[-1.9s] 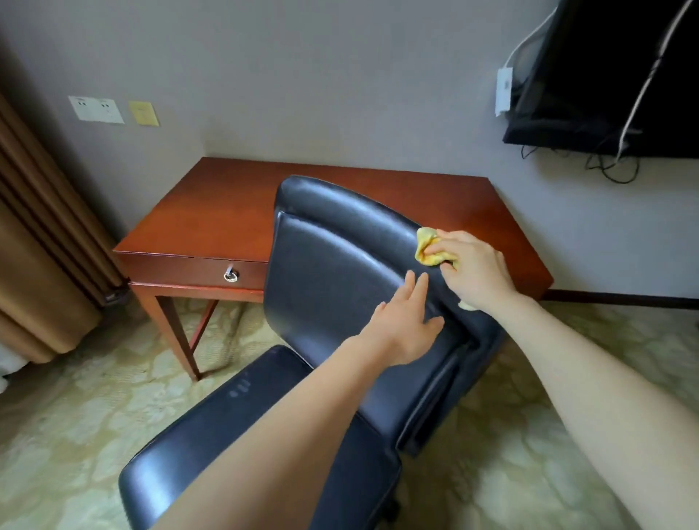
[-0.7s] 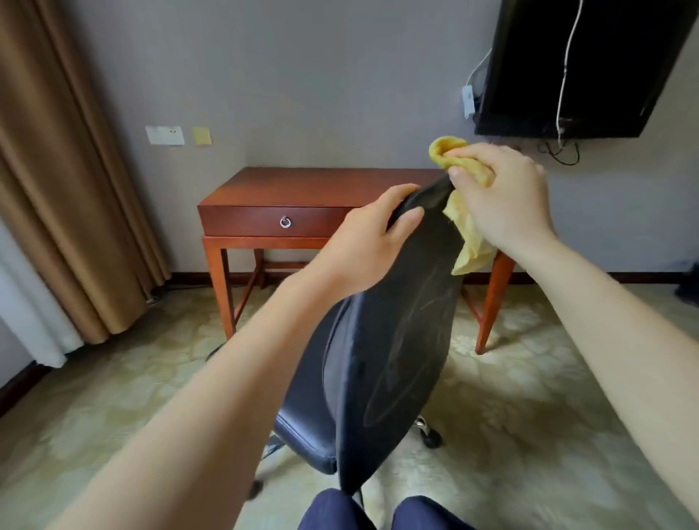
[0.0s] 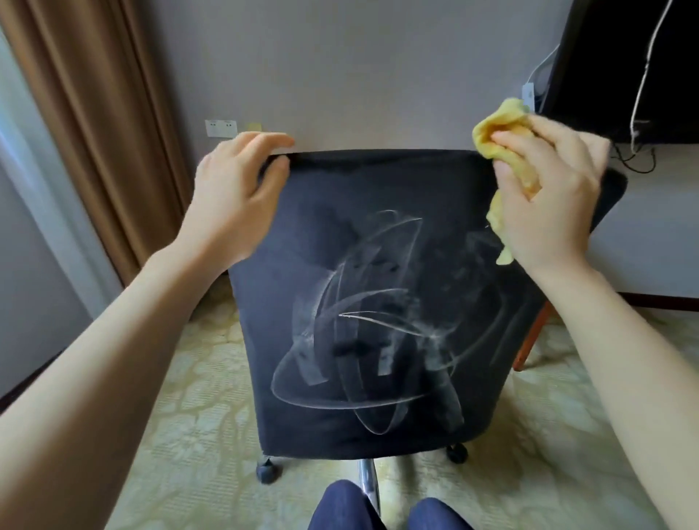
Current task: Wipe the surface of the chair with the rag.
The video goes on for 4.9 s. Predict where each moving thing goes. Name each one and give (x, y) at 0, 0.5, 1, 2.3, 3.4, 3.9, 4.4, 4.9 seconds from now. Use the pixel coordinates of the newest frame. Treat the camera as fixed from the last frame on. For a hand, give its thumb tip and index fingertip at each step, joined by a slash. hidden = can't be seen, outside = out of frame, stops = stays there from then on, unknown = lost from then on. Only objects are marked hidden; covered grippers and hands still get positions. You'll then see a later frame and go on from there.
black leather swivel chair: (388, 311) (385, 301) (370, 299) (370, 291) (388, 300) stops
yellow rag: (505, 158) (505, 180) (437, 304) (558, 162) (434, 309) (401, 344) (400, 336) (403, 325)
left hand: (280, 157)/(290, 147) (405, 188)/(395, 145) (331, 177)/(338, 142) (334, 216)/(354, 148) (446, 258)/(445, 241) (423, 286)/(424, 294) (398, 275)/(400, 274) (377, 242)/(387, 239)
right hand: (504, 154)/(499, 133) (481, 211)/(480, 187) (435, 316)/(416, 314) (570, 181)/(564, 162) (467, 255)/(432, 228) (436, 310)/(424, 298) (441, 333)/(423, 327) (450, 297)/(423, 312)

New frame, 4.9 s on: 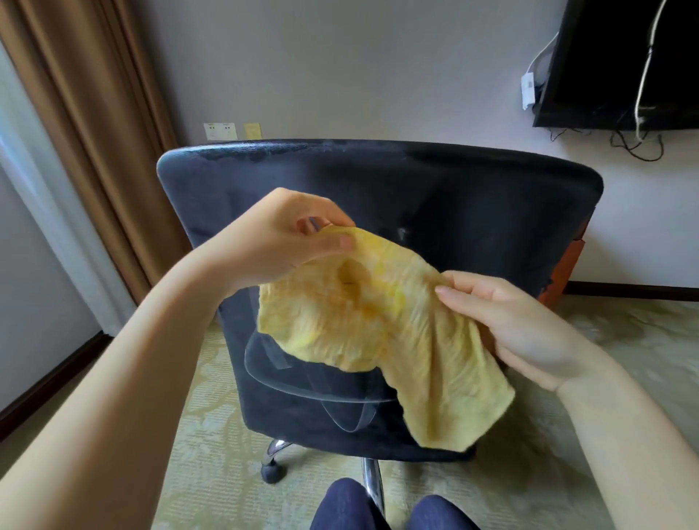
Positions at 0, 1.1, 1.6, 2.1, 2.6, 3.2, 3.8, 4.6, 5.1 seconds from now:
black leather swivel chair: (371, 301) (371, 301) (371, 301) (366, 281) (374, 290) (396, 280) (409, 288) (392, 292) (398, 292)
yellow rag: (384, 322) (416, 337) (555, 194) (468, 151) (340, 148) (554, 170) (383, 162) (532, 155) (321, 181)
left hand: (356, 238)/(366, 234) (397, 273)/(416, 286) (382, 193)/(389, 158) (259, 208)/(260, 147) (249, 229)/(280, 155) (297, 234)/(308, 151) (314, 242)/(328, 157) (284, 256)/(318, 156) (273, 256)/(262, 148)
right hand: (432, 292)/(406, 308) (467, 267)/(475, 244) (554, 192)/(622, 152) (445, 157)/(454, 125) (320, 158)/(309, 124) (564, 158)/(587, 131) (356, 181)/(351, 136) (504, 170)/(540, 141) (304, 195)/(294, 155)

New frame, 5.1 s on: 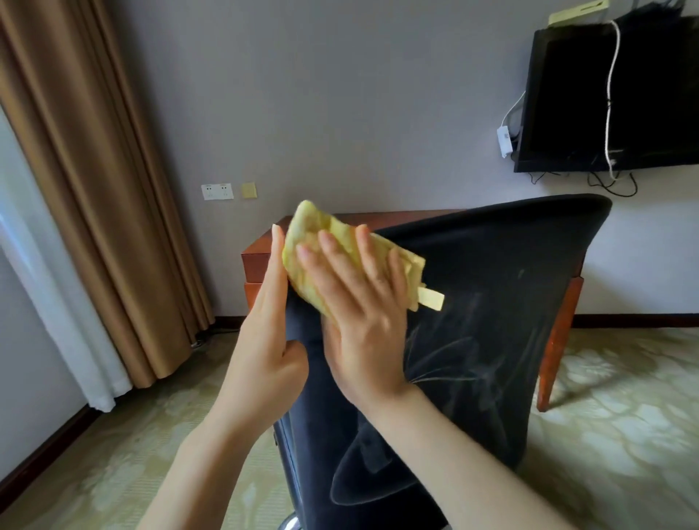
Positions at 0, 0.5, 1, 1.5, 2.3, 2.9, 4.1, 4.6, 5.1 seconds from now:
black leather swivel chair: (426, 366) (419, 369) (421, 364) (416, 363) (402, 358) (407, 359) (396, 358) (397, 353) (391, 358)
yellow rag: (344, 262) (384, 315) (322, 280) (350, 371) (312, 335) (433, 319) (446, 314) (348, 302) (426, 346)
left hand: (291, 335)/(282, 231) (261, 341)/(267, 252) (240, 339)/(278, 260) (223, 343)/(264, 259) (234, 333)/(263, 261) (340, 403)/(325, 314) (285, 370)/(269, 280) (278, 359)/(251, 277) (272, 355)/(243, 275)
right hand: (327, 277)/(316, 239) (385, 316)/(348, 315) (317, 292)/(288, 264) (350, 377)/(314, 381) (283, 353)/(249, 347) (432, 327)/(394, 325) (442, 324)/(402, 329) (339, 312)/(316, 315) (422, 360)/(394, 365)

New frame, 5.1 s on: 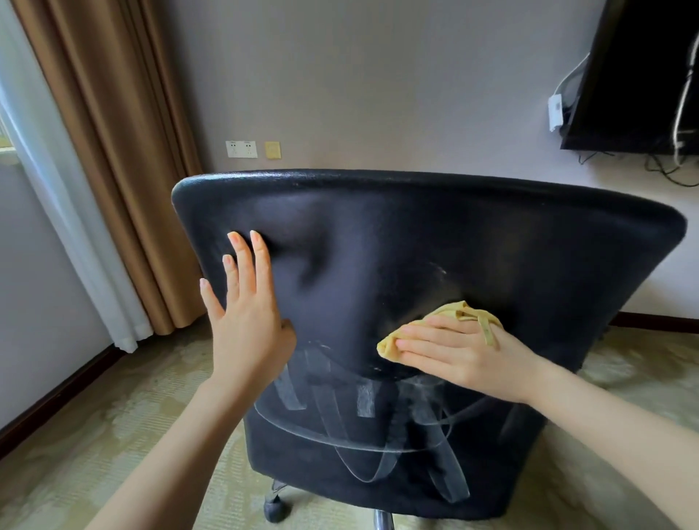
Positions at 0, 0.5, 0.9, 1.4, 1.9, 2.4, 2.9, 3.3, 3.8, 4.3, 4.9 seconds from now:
black leather swivel chair: (399, 333) (395, 331) (400, 329) (389, 337) (386, 329) (390, 336) (379, 337) (384, 325) (389, 327) (378, 326) (373, 317)
yellow rag: (437, 326) (389, 202) (336, 278) (489, 306) (474, 256) (405, 311) (523, 312) (464, 243) (440, 364) (534, 331) (450, 316)
left hand: (273, 317)/(246, 230) (294, 341)/(268, 256) (300, 356)/(266, 273) (357, 350)/(376, 260) (347, 348)/(370, 261) (316, 349)/(329, 259) (359, 362)/(367, 272) (356, 361)/(366, 274) (348, 354)/(362, 269) (328, 350)/(333, 266) (361, 363)/(353, 288)
right hand: (431, 340)/(400, 342) (365, 222)/(332, 218) (323, 303)/(295, 283) (507, 314)/(453, 310) (490, 256)/(446, 246) (405, 325)/(370, 307) (528, 324)/(481, 314) (461, 261)/(417, 243) (434, 377)/(404, 358) (540, 342)/(493, 335) (434, 338)/(408, 314)

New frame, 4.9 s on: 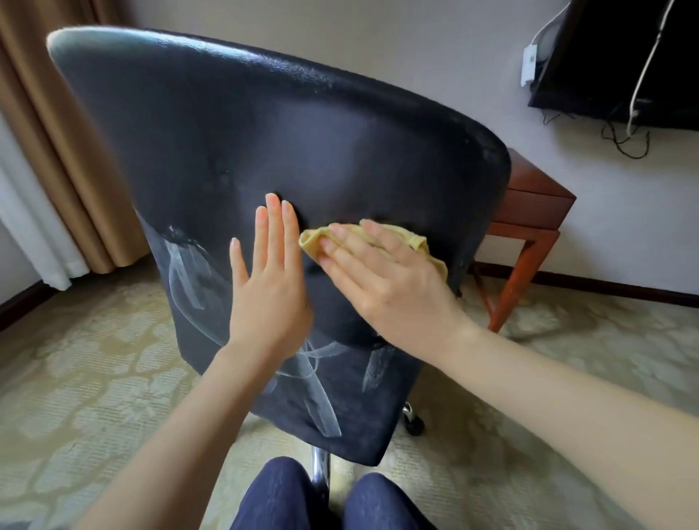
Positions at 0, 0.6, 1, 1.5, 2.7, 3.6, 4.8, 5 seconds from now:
black leather swivel chair: (295, 240) (292, 239) (291, 237) (290, 241) (285, 256) (288, 247) (311, 232) (300, 234)
yellow rag: (371, 240) (401, 327) (391, 215) (346, 236) (306, 151) (398, 325) (418, 368) (447, 333)
left hand: (282, 289)/(273, 205) (279, 288)/(272, 204) (288, 292)/(280, 202) (261, 280)/(276, 196) (240, 342)/(245, 264) (278, 317)/(285, 243) (297, 321)/(299, 249) (298, 326)/(300, 251)
right hand: (351, 261)/(329, 237) (402, 342)/(379, 331) (397, 233)/(364, 221) (331, 256)/(305, 227) (309, 174)/(270, 155) (406, 341)/(378, 332) (416, 374)/(393, 375) (442, 345)/(415, 341)

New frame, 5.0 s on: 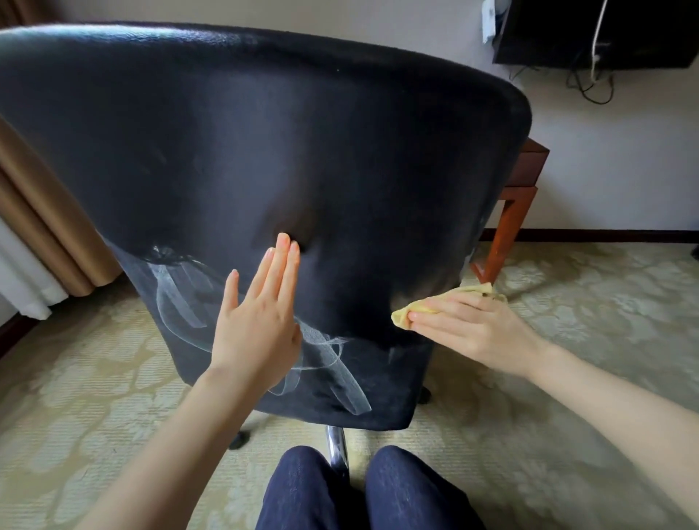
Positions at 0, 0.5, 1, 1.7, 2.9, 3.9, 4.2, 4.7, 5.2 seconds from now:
black leather swivel chair: (284, 224) (285, 225) (286, 229) (300, 222) (303, 223) (295, 220) (302, 221) (304, 224) (311, 222)
yellow rag: (446, 302) (476, 122) (252, 131) (272, 289) (262, 138) (310, 288) (328, 234) (253, 222) (331, 333)
left hand: (297, 317)/(287, 241) (313, 314)/(294, 240) (268, 360)/(262, 285) (170, 347)/(171, 276) (210, 348)/(208, 271) (176, 302)/(159, 222) (189, 303)/(169, 221) (190, 296)/(166, 220) (288, 377)/(290, 343)
right hand: (442, 314)/(416, 314) (459, 143)/(432, 129) (236, 146)/(208, 145) (279, 321)/(263, 313) (255, 157)/(225, 157) (305, 304)/(291, 304) (327, 247)/(303, 250) (233, 232)/(219, 236) (336, 340)/(320, 316)

